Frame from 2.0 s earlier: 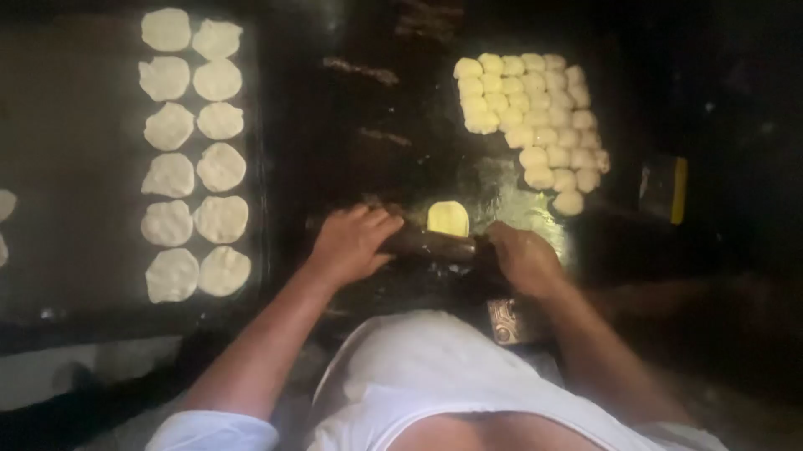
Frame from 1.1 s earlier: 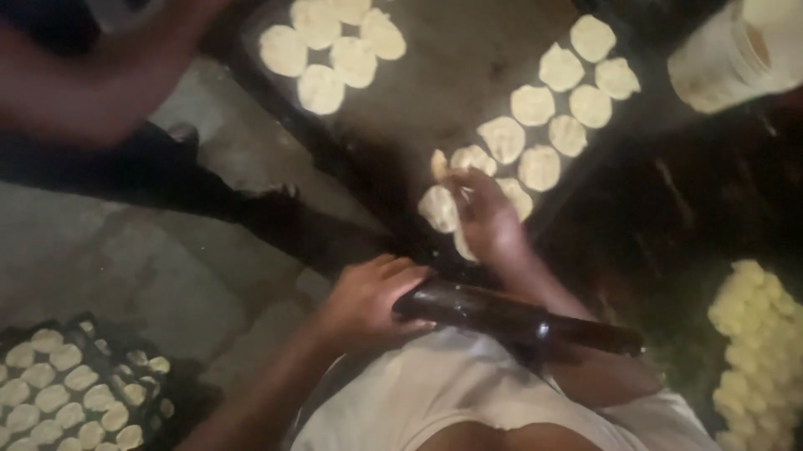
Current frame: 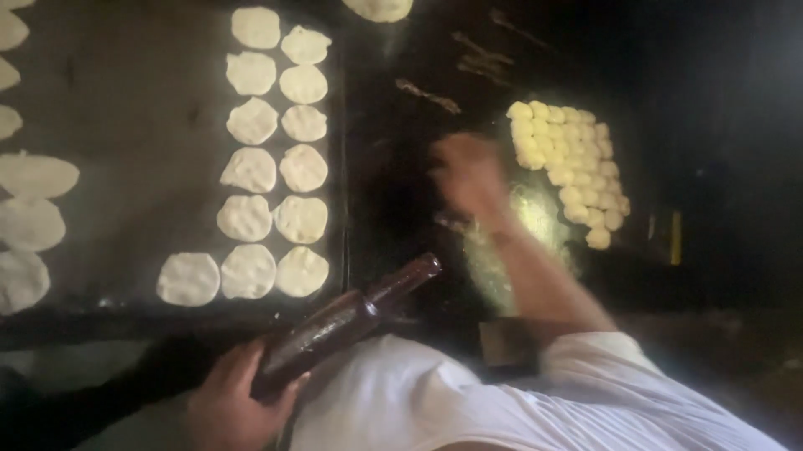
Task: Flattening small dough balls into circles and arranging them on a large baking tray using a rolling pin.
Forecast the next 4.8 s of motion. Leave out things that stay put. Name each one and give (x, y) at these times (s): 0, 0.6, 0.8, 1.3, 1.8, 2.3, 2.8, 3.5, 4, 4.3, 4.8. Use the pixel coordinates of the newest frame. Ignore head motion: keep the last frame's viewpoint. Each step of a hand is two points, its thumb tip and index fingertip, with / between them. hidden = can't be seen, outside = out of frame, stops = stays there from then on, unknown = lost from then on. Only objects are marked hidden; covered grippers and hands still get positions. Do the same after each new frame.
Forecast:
dark wooden rolling pin: (320, 338) (355, 268) (359, 242) (382, 237) (449, 233) (451, 274) (356, 335) (290, 413) (350, 355) (376, 320) (410, 243)
small dough piece: (531, 158) (470, 240) (457, 238) (474, 238) (475, 245) (475, 245) (479, 264) (178, 270) stops
small dough piece: (526, 143) (526, 143) (526, 143) (526, 143) (526, 143) (526, 143) hidden hidden (583, 178) (569, 178) (497, 243)
left hand: (303, 371)/(271, 336) (334, 305)/(303, 267) (342, 280)/(311, 243) (365, 274)/(336, 239) (431, 253)/(414, 214) (416, 290)/(427, 249) (325, 374)/(299, 326) outside/(236, 433) (308, 396)/(286, 349) (354, 353)/(328, 312) (394, 273)/(372, 234)
right hand: (437, 169)/(438, 145) (476, 237)/(471, 216) (454, 234)/(454, 237) (465, 268)/(483, 207) (527, 212)/(522, 207) (524, 256)/(515, 249) (490, 264)/(489, 256) (237, 276)/(220, 272) (576, 185)/(572, 177) (567, 201)/(566, 187) (464, 299)/(477, 246)

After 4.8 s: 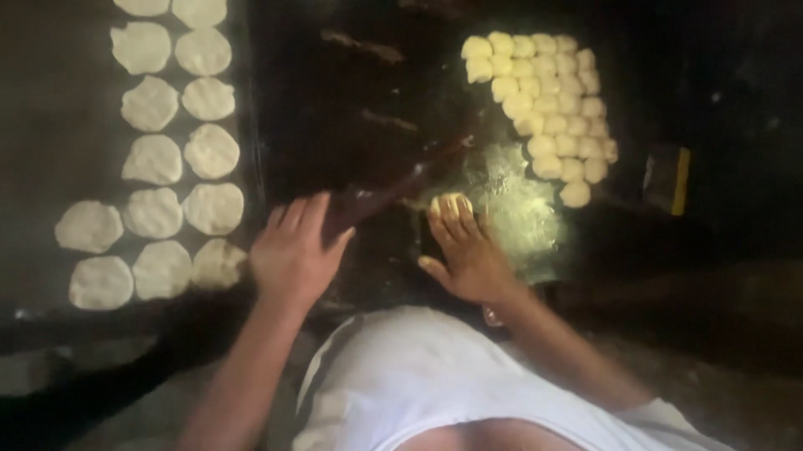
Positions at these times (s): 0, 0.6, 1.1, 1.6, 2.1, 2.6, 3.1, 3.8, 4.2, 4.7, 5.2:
dark wooden rolling pin: (358, 207) (431, 220) (396, 311) (265, 375) (252, 367) (321, 287) (376, 185) (435, 222) (365, 315) (277, 378) (312, 330)
small dough piece: (450, 205) (449, 203) (462, 233) (184, 209) (144, 188) stops
small dough piece: (479, 70) (479, 70) (479, 70) (479, 70) (535, 134) (558, 161) (472, 205) (463, 196) (457, 244) (122, 172) (141, 133)
small dough piece: (477, 49) (477, 49) (477, 49) (477, 49) (477, 49) (477, 49) (477, 49) (477, 49) (477, 49) (477, 49) (515, 94)
left hand: (342, 238)/(315, 197) (416, 229)/(400, 185) (354, 328)/(370, 272) (245, 416)/(205, 372) (232, 407)/(196, 375) (302, 321)/(274, 279) (367, 209)/(343, 172) (412, 249)/(418, 204) (331, 353)/(325, 297) (268, 424)/(220, 385) (289, 363)/(255, 325)
right hand: (421, 264)/(433, 210) (523, 206)/(518, 195) (478, 224)/(477, 212) (216, 215)/(214, 203) (402, 135)/(394, 129) (556, 175)/(561, 157) (447, 250)/(455, 206) (519, 211)/(513, 207) (461, 232)/(464, 229) (166, 183)/(131, 183) (523, 101)/(518, 67)

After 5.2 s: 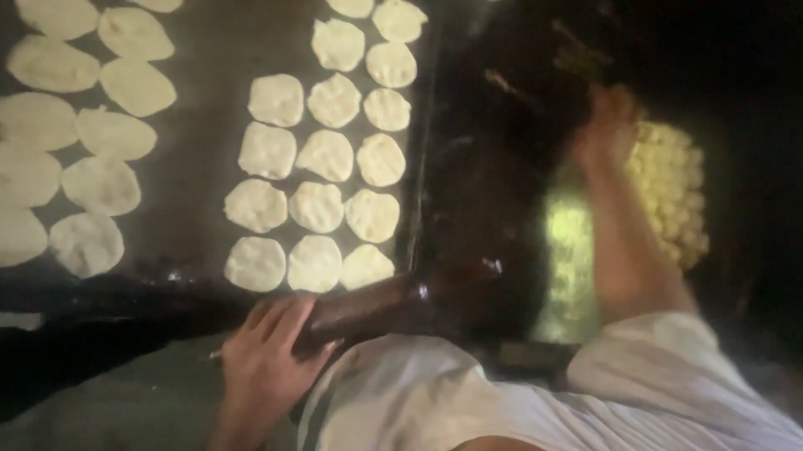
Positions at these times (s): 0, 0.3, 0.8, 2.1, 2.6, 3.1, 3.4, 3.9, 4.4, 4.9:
dark wooden rolling pin: (361, 311) (381, 256) (421, 172) (396, 297) (333, 332) (403, 294) (442, 275) (458, 233) (499, 240) (450, 336)
small dough piece: (585, 118) (592, 131) (511, 205) (441, 209) (240, 53) stops
small dough piece: (636, 225) (636, 225) (636, 225) (636, 225) (636, 225) (609, 238) (593, 246) (518, 256) (518, 256) (524, 280)
left hand: (333, 338)/(311, 295) (358, 291)/(333, 248) (405, 201)/(392, 160) (362, 332)/(347, 282) (311, 377)/(278, 337) (372, 316)/(362, 271) (410, 303)/(404, 257) (448, 247)/(444, 206) (482, 249)/(484, 202) (401, 350)/(417, 293)
right hand: (585, 126)/(589, 92) (538, 142)/(549, 108) (475, 257)/(484, 208) (457, 192)/(452, 182) (298, 99)/(277, 87) (663, 231)/(666, 215) (594, 251)/(606, 236) (518, 297)/(516, 263) (584, 239)/(586, 232) (541, 284)/(538, 280)

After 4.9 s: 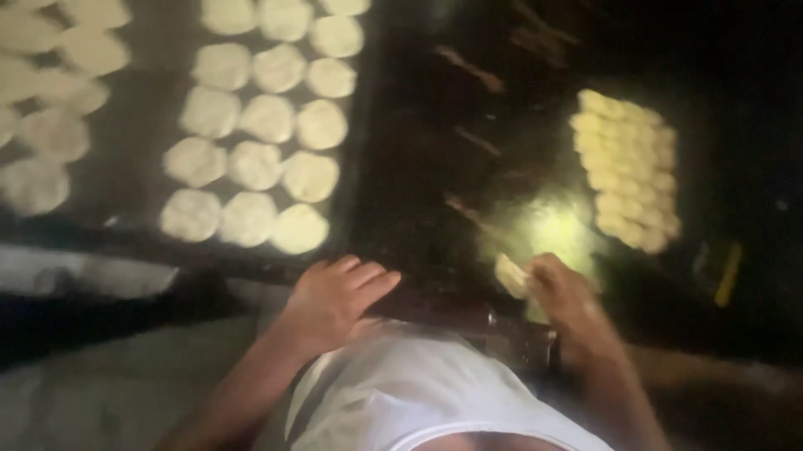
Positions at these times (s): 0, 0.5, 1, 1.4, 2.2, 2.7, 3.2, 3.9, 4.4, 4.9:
dark wooden rolling pin: (427, 319) (305, 342) (305, 331) (421, 300) (496, 239) (485, 264) (348, 318) (322, 330) (297, 334) (288, 331)
small dough piece: (512, 276) (266, 30) outside stops
small dough piece: (610, 224) (625, 226) (641, 228) (653, 229) (528, 243) (528, 243) (342, 227) (157, 232) (186, 155) (148, 210)
left hand: (377, 330)/(396, 275) (271, 377)/(249, 336) (277, 370)/(254, 321) (380, 316)/(384, 268) (479, 240)/(471, 212) (459, 270)/(478, 232) (315, 352)/(284, 305) (291, 370)/(257, 318) (275, 378)/(242, 341) (272, 378)/(240, 330)
right hand: (528, 280)/(526, 276) (291, 43)/(287, 37) (425, 169)/(407, 158) (655, 238)/(645, 224) (578, 233)/(578, 227) (552, 254)/(557, 235) (369, 195)/(370, 184) (234, 215)/(216, 203) (214, 149)/(210, 140) (196, 246)/(165, 205)

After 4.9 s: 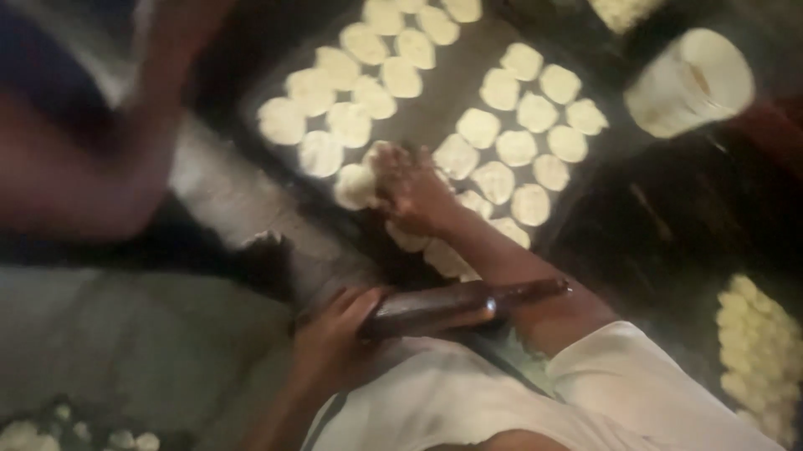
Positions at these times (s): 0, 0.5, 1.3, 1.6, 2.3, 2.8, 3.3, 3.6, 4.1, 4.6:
dark wooden rolling pin: (427, 308) (424, 275) (589, 307) (588, 323) (593, 358) (522, 348) (437, 330) (458, 315) (571, 306) (634, 368)
small dough piece: (378, 158) (423, 156) stops
small dough piece: hidden hidden (663, 365) (650, 374) (629, 340) (574, 327) (416, 128) stops
small dough piece: outside outside outside outside outside outside outside outside (727, 407) (677, 379)
left hand: (396, 341)/(389, 286) (394, 294)/(386, 251) (552, 321)/(563, 276) (567, 334)/(578, 294) (552, 347)/(596, 327) (473, 359)/(488, 307) (392, 352)/(386, 300) (419, 333)/(425, 287) (537, 327)/(545, 280) (608, 361)/(632, 322)
right hand: (375, 201)/(374, 158) (496, 188)/(499, 154) (604, 368)/(652, 338) (658, 400)/(666, 378) (667, 356)/(674, 340) (595, 323)/(591, 315) (455, 203)/(448, 185) (684, 329)/(698, 307) (635, 396)/(681, 368) (708, 426)/(716, 425)

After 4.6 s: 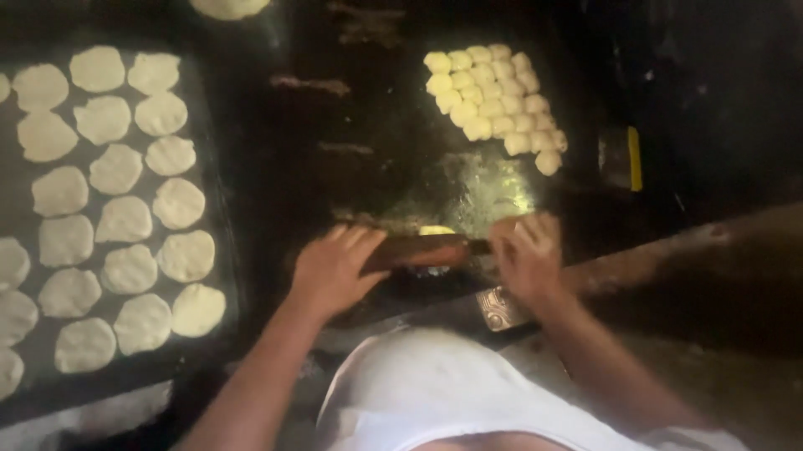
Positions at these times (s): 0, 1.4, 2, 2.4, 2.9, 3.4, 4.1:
dark wooden rolling pin: (412, 252) outside (207, 391) (265, 333) (289, 241) (370, 239) outside
small dough piece: (435, 233) outside outside stops
small dough piece: (478, 128) hidden hidden (480, 178) (376, 255) (385, 253) (337, 332)
left hand: (383, 271)/(375, 224) outside (183, 442)/(142, 410) (248, 375)/(215, 339) (280, 275)/(252, 239) (346, 240)/(327, 209) outside
right hand: (493, 235)/(495, 229) (54, 253)/(47, 241) (344, 210)/(333, 202) (491, 184)/(493, 171) (377, 301)/(370, 261) (457, 203)/(459, 194) (355, 309)/(354, 300)

